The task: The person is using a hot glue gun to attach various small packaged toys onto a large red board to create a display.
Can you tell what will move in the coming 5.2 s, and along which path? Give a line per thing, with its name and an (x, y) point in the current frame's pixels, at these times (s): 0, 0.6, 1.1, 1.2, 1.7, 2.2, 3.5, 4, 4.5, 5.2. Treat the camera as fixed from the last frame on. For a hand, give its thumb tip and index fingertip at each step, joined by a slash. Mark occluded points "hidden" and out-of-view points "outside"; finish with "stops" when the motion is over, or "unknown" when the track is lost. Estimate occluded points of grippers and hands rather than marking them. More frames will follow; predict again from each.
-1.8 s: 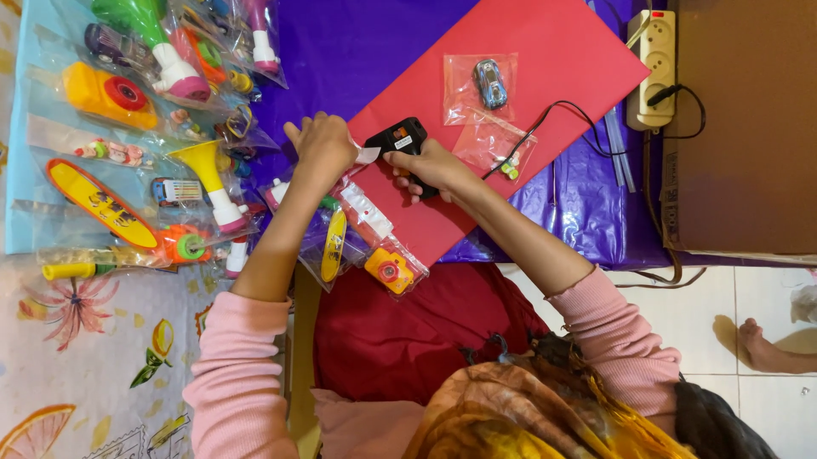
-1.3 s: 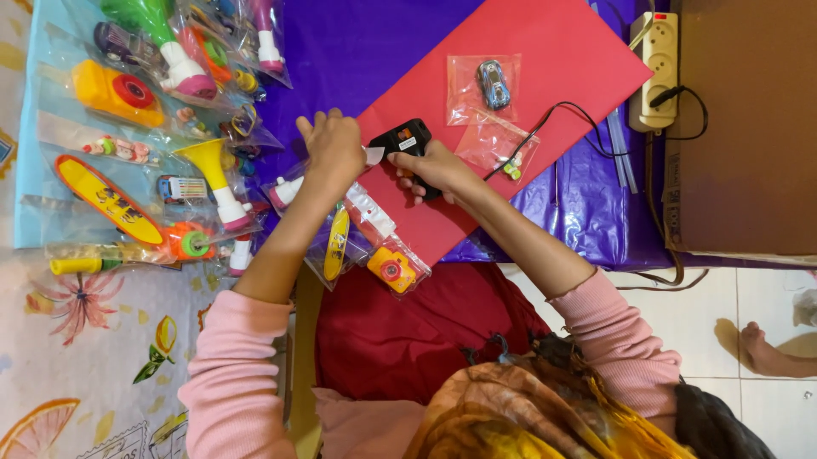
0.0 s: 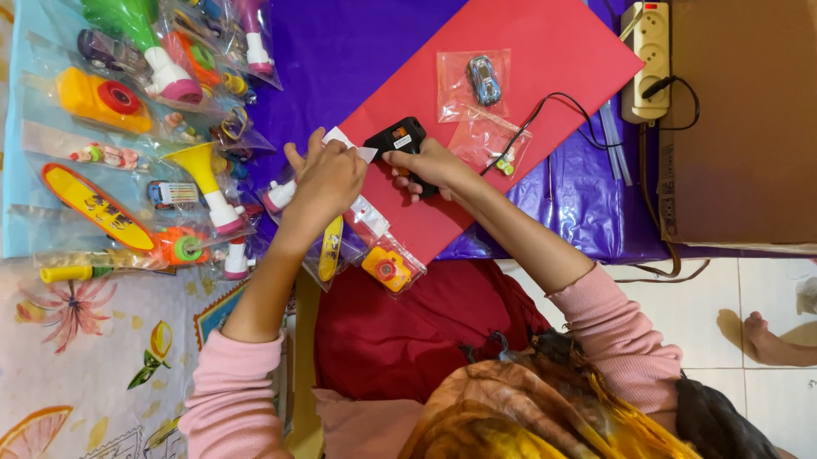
black hot glue gun: (402, 140) (404, 140) (404, 141) (406, 142) (408, 140) (411, 140) (433, 146) (432, 133) (386, 112) (361, 117)
white paper strip: (354, 145) (357, 149) (358, 151) (364, 158) (342, 140) (347, 143) (349, 146) (354, 145) (350, 144) (338, 138)
left hand: (352, 159)/(349, 155) (369, 174)/(356, 157) (361, 173)/(354, 151) (356, 163)/(351, 144) (370, 172)/(365, 142) (368, 177)/(372, 151) (381, 181)/(379, 150) (389, 189)/(382, 167) (387, 190)/(382, 174) (385, 198)/(378, 173)
right hand: (385, 157)/(394, 171) (386, 157)/(394, 172) (384, 157)/(393, 173) (385, 161)/(395, 175) (389, 158)/(399, 171) (395, 159)/(403, 172) (414, 158)/(423, 166) (409, 146)/(416, 151) (381, 148)/(386, 124) (370, 150)/(380, 121)

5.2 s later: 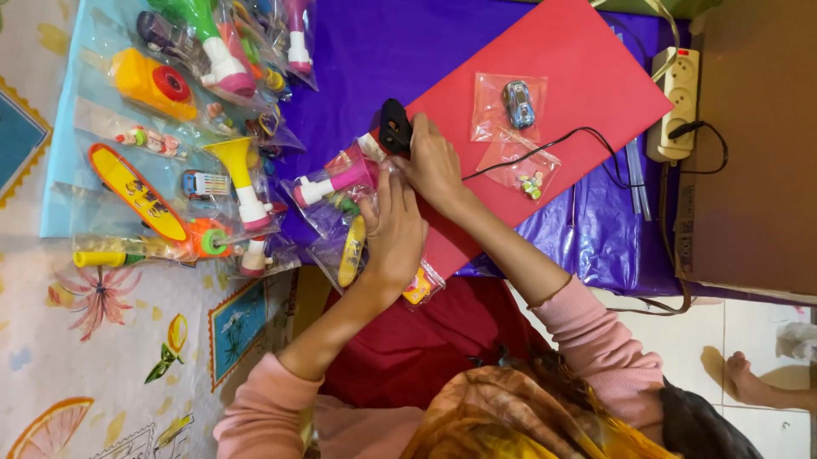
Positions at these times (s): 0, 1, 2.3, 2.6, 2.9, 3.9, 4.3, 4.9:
black hot glue gun: (394, 128) (455, 161) (437, 162) (435, 162) (437, 160) stops
white paper strip: (370, 147) (383, 158) (379, 155) (379, 155) (386, 160) stops
left hand: (410, 211)/(407, 186) (399, 183)/(384, 172) (387, 172)/(382, 170) (388, 173)/(382, 169) (399, 178)/(386, 167) (402, 188)/(392, 168) (406, 182)/(394, 167) (408, 180)/(396, 168)
right hand: (399, 162)/(414, 133) (442, 176)/(445, 186) (424, 178)/(429, 188) (421, 178)/(427, 189) (422, 176)/(428, 187) (421, 172)/(429, 183) stops

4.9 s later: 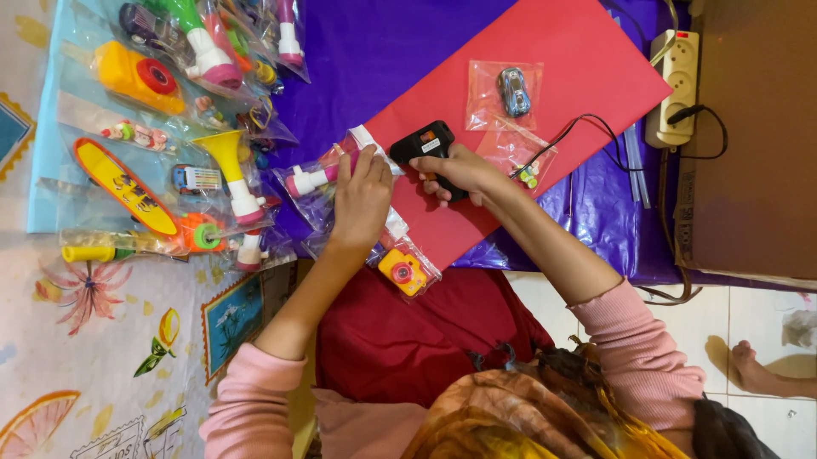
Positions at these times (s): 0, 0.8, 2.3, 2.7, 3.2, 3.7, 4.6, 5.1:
black hot glue gun: (428, 145) (430, 147) (442, 128) (432, 128) (413, 127) (404, 137) (412, 136) (444, 146)
left hand: (399, 173)/(386, 160) (396, 173)/(384, 167) (385, 175)/(385, 169) (391, 175)/(391, 167) (394, 184)/(396, 168) (392, 189)/(392, 167) (390, 180)/(393, 168) (385, 178)/(390, 166)
right hand: (415, 164)/(424, 176) (415, 167)/(425, 176) (426, 156)/(437, 169) (410, 149)/(416, 153) (398, 151)/(399, 142) (390, 160)/(398, 157) (394, 154)/(401, 153) (428, 163)/(430, 173)

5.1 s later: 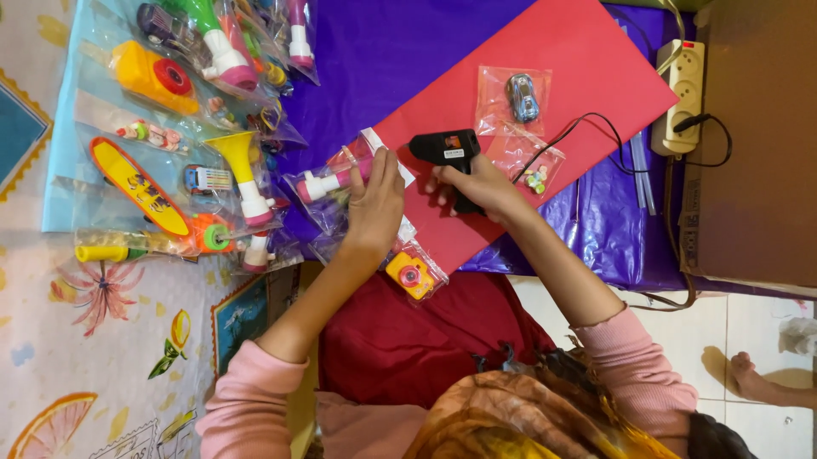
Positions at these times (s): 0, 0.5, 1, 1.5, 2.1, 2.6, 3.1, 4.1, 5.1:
left hand: (390, 183)/(395, 170) (406, 184)/(393, 166) (402, 177)/(399, 181) (393, 176)/(395, 177) stops
right hand: (435, 169)/(436, 178) (446, 176)/(447, 187) (446, 176)/(446, 186) (444, 172)/(443, 180) (434, 166)/(435, 176) (428, 165)/(428, 176) (445, 183)/(446, 192) (430, 181)/(433, 192) (428, 187)/(434, 195)

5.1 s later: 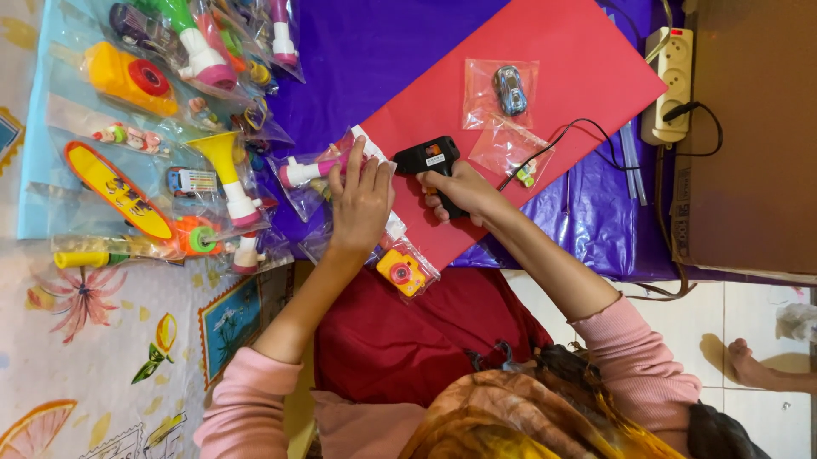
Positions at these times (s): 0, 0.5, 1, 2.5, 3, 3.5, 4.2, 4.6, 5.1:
left hand: (386, 171)/(384, 166) (388, 172)/(386, 165) (389, 172)/(387, 165) (384, 170)/(391, 143) (387, 170)/(390, 142) (385, 165)/(394, 145) (392, 165)/(391, 170) stops

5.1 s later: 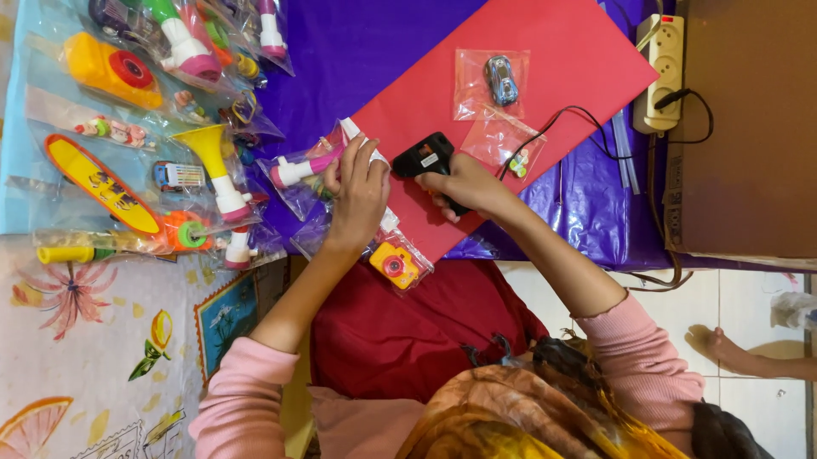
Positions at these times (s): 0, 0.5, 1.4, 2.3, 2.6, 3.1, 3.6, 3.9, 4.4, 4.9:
black hot glue gun: (428, 158) (405, 161) (444, 147) (450, 153) (438, 165) (436, 168) (433, 174) stops
white paper strip: (365, 143) (366, 146) (366, 146) (365, 144) (364, 144) (361, 140) (358, 141) (366, 149) (374, 158) (374, 158)
left hand: (385, 163)/(383, 167) (380, 161)/(379, 159) (393, 182)/(392, 170) (391, 184)/(390, 166) (391, 181)/(387, 163) (389, 185)/(393, 159) (391, 181)/(392, 153) (380, 174)/(380, 141) (380, 149)/(373, 136) (359, 136)/(361, 132)
right hand: (420, 182)/(429, 194) (410, 191)/(433, 186) (430, 173)/(448, 198) (451, 166)/(457, 140) (443, 172)/(450, 149) (432, 174)/(449, 154) (433, 175)/(443, 158) stops

